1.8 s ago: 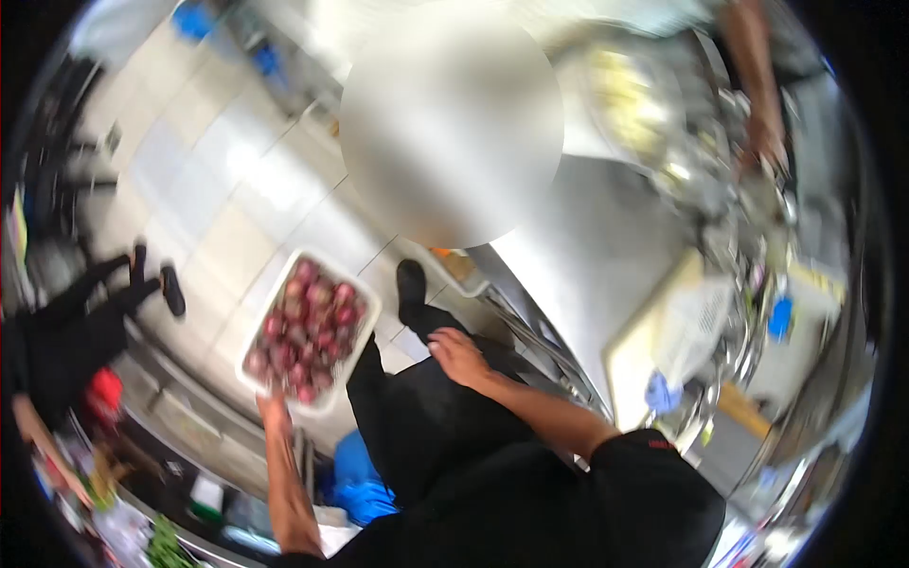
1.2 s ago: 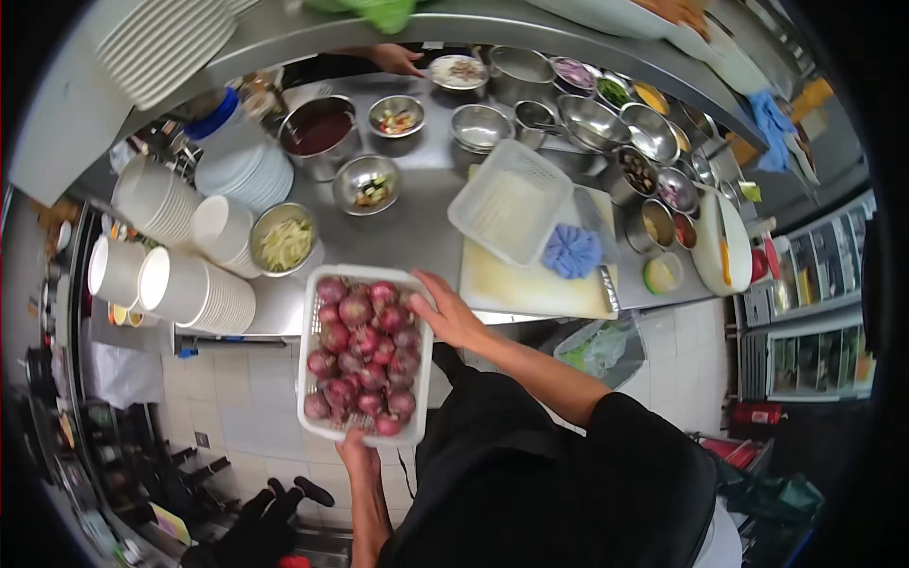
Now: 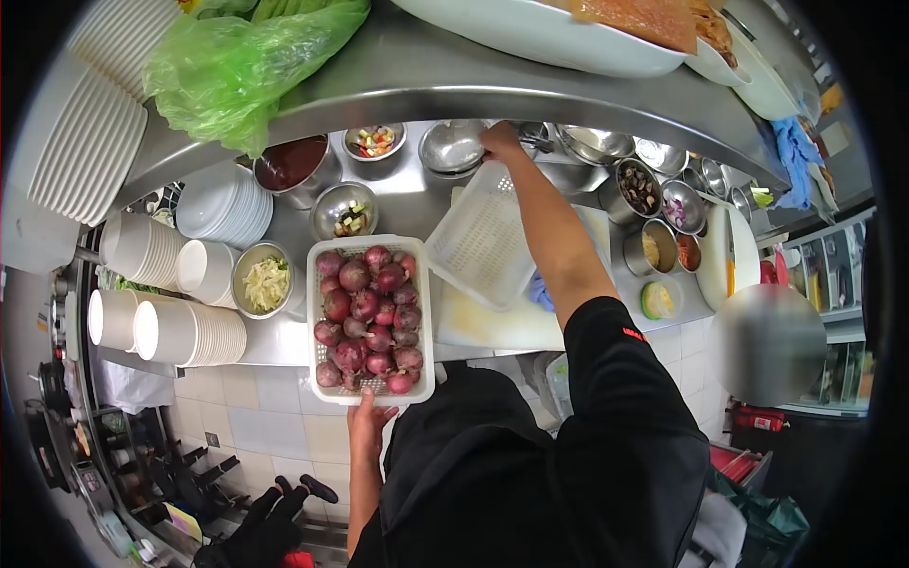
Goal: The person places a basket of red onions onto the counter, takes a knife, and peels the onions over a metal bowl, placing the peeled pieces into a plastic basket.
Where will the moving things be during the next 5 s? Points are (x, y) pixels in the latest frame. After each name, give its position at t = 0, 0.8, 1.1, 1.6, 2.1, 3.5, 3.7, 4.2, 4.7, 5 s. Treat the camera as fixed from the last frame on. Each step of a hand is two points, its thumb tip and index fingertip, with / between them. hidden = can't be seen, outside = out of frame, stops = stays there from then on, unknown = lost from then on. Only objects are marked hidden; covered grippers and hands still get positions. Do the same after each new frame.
shiny steel bowl: (454, 145) (504, 248) (541, 350) (481, 316) (495, 331) (486, 329) stops
steel bowl: (453, 159) (437, 273) (390, 266) (389, 276) (422, 285) (520, 282) (652, 224) hidden hidden hidden
left hand: (364, 385)/(368, 379) (411, 275)/(428, 256) (366, 277)/(364, 258) (360, 284)/(365, 269) (387, 288)/(393, 275) (388, 296)/(400, 268) (350, 300)/(356, 269) (431, 292)/(411, 277) (468, 289)/(452, 273) (482, 304)/(475, 284)
right hand: (483, 132)/(481, 137) (526, 262)/(516, 249) (573, 360)/(567, 353) (516, 325)/(520, 338) (512, 338)/(535, 316) (532, 335)/(541, 322) (641, 267)/(652, 260) (722, 173)/(732, 177) (701, 328)/(703, 327) (616, 373)/(617, 371)

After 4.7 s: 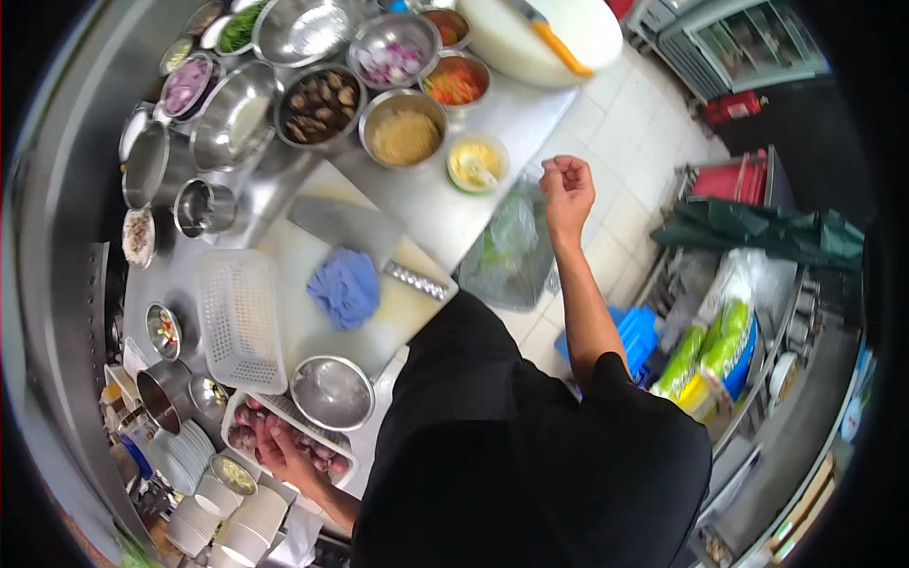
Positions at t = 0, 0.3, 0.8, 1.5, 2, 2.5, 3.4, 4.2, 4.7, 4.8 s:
steel-handled cleaver: (364, 239) (364, 239) (346, 238) (568, 13) (575, 26) stops
translucent perforated plastic basket: (241, 319) (241, 319) (241, 319) (241, 319) (260, 277) (264, 290) stops
long yellow-handled knife: (537, 26) (537, 26) (537, 26) (537, 26) (530, 18) (520, 105) (380, 227) (384, 221) (547, 344) (545, 352)
rectangular white cutting board: (341, 284) (341, 284) (341, 284) (341, 284) (341, 284) (341, 284) (341, 284) (335, 296) (361, 302) (361, 302)
left hand: (273, 427)/(261, 416) (286, 431)/(273, 415) (351, 469)/(335, 451) (299, 425)/(285, 425) (281, 332)/(277, 302) (279, 422)/(272, 409) (279, 394)/(293, 377) (364, 392)/(339, 401) (440, 472)/(432, 471) (456, 482)/(454, 482)
right hand: (551, 162)/(553, 156) (501, 277)/(502, 274) (411, 285)/(396, 261) (574, 35)/(577, 30) (547, 45)/(552, 21) (524, 164)/(515, 146) (431, 265)/(425, 225) (427, 266)/(426, 239) (554, 380)/(560, 377) (555, 384)/(563, 380)

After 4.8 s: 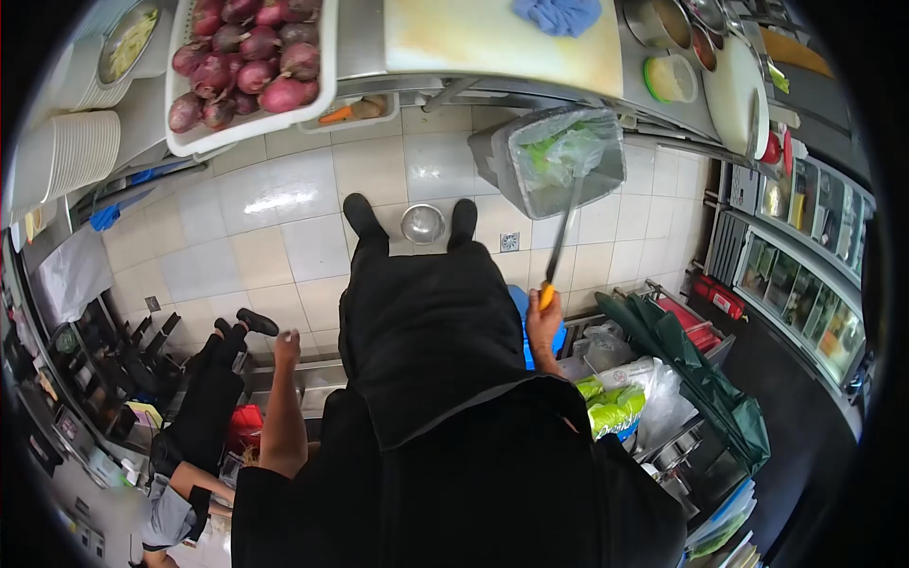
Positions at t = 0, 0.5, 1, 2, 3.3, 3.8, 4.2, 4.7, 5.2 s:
shiny steel bowl: (422, 223) (422, 223) (422, 223) (377, 245) outside stops
long yellow-handled knife: (560, 244) (519, 290) (499, 293) (419, 260) (618, 208) (496, 39) outside outside outside
red onion: hidden hidden hidden hidden hidden (174, 117) (278, 7) outside outside
left hand: (295, 323)/(289, 323) (408, 238)/(402, 230) (404, 296)/(395, 294) (363, 279)/(364, 281) (382, 162)/(364, 115) (173, 132)/(166, 86) outside outside outside
right hand: (534, 286)/(539, 290) (510, 327)/(517, 331) (494, 328)/(499, 331) (425, 290)/(428, 294) (539, 236)/(546, 223) (448, 122)/(453, 79) (491, 2)/(459, 2) outside outside

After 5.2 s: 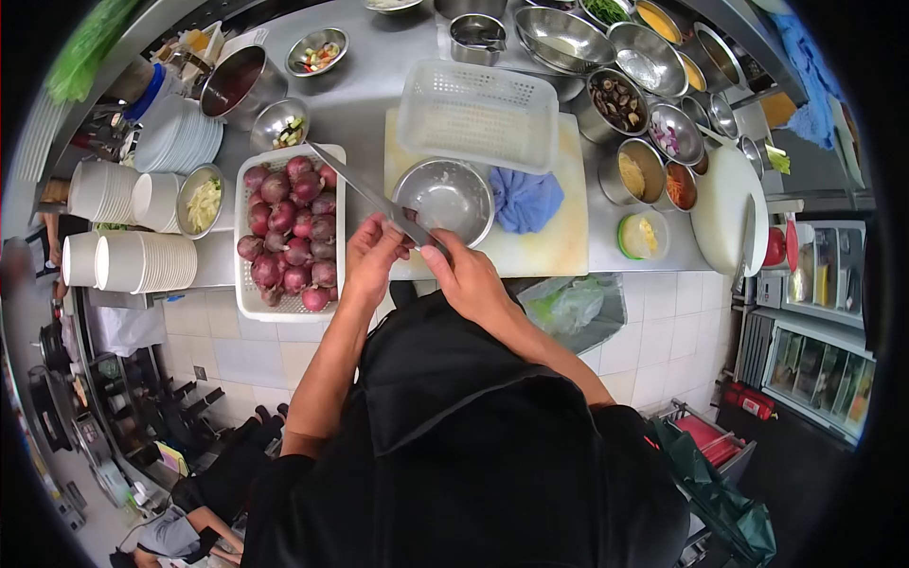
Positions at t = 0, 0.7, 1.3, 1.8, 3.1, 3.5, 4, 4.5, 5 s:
long yellow-handled knife: (386, 209) (423, 182) (416, 190) (404, 202) (427, 178) (425, 183) (434, 174) (404, 181) (436, 174)
red onion: (396, 231) (417, 224) (404, 210) (399, 204) (415, 220) (411, 212) (410, 207) (406, 212) (413, 214)
left hand: (397, 219)/(401, 211) (430, 226)/(421, 198) (403, 208)/(403, 180) (409, 206)/(393, 185) (424, 223)/(413, 192) (411, 209)/(398, 192) (399, 202)/(398, 186) (424, 217)/(392, 198) (401, 215)/(404, 197)
right hand: (429, 246)/(437, 229) (450, 199)/(445, 223) (449, 215)/(455, 218) (443, 239)/(454, 225) (451, 192)/(445, 217) (454, 198)/(436, 206) (459, 195)/(450, 213) (436, 213)/(428, 212) (460, 199)/(449, 199)

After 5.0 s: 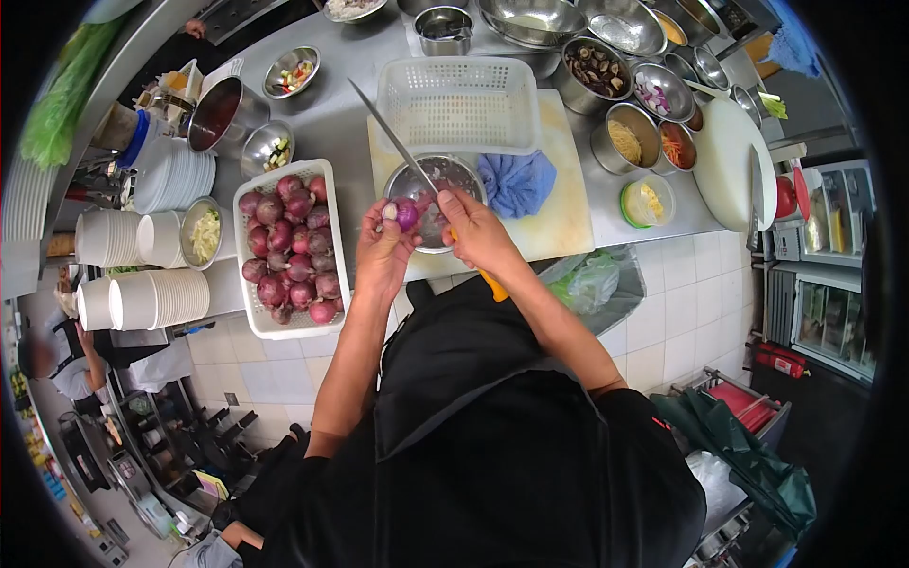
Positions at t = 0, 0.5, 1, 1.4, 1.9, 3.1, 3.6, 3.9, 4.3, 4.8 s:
long yellow-handled knife: (416, 170) (391, 195) (403, 176) (419, 177) (380, 204) (374, 202) (415, 177) (379, 207) (397, 188) (396, 185)
left hand: (388, 217)/(390, 199) (408, 217)/(393, 195) (407, 220)/(396, 199) (379, 219)/(392, 197) (393, 220)/(395, 202) (412, 221)/(402, 197) stops
right hand: (443, 192)/(435, 194) (424, 211)/(420, 210) (434, 200)/(427, 199) (447, 200)/(445, 200) (423, 223)/(419, 212) (427, 226)/(427, 205) (443, 200)/(440, 191) (424, 229)/(427, 211) (432, 212)/(429, 207) (435, 215)/(427, 215)

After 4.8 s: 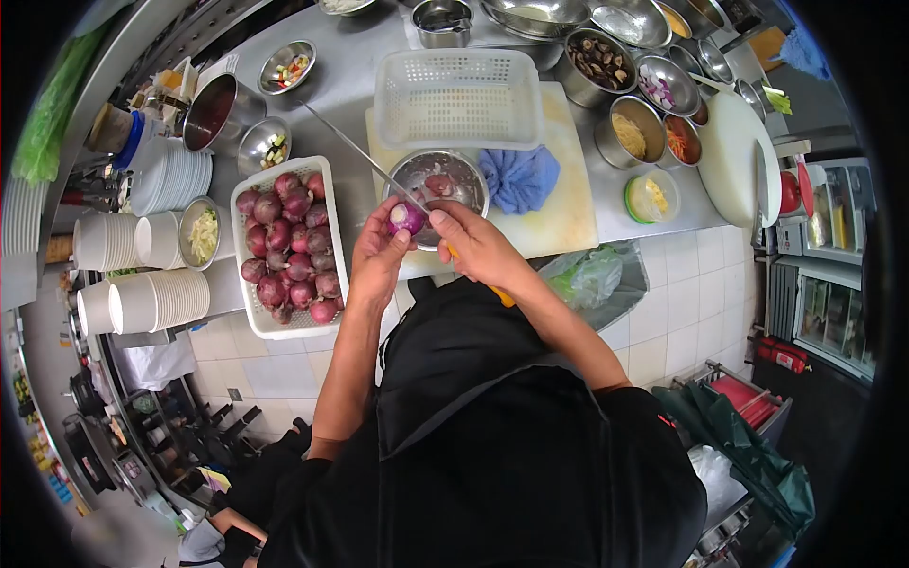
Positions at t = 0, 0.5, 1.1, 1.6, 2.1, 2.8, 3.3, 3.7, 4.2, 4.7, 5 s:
long yellow-handled knife: (395, 183) (417, 171) (437, 157) (486, 149) (397, 178) (380, 196) (379, 162) (414, 151) (383, 196) (382, 205) (374, 193)
red onion: (405, 219) (400, 218) (394, 186) (428, 125) stops
red onion: hidden hidden hidden hidden (279, 212) (346, 199) (413, 214) (409, 210) (358, 194) (361, 201) (375, 207)
left hand: (408, 226)/(397, 195) (393, 221)/(394, 198) (364, 191)/(392, 160) (390, 154)/(373, 125) (288, 210)/(275, 187) (373, 188)/(363, 170) (422, 219)/(412, 188) (421, 216)/(407, 183) (364, 192)/(354, 168) (366, 197)/(356, 180) (387, 204)/(373, 186)
right hand: (436, 214)/(427, 214) (450, 199)/(448, 191) (474, 184)/(460, 179) (514, 179)/(495, 182) (431, 198)/(424, 194) (421, 223)/(433, 200) (425, 198)/(432, 185) (442, 178)/(440, 191) (430, 227)/(440, 207) (425, 238)/(438, 217) (419, 229)/(431, 210)

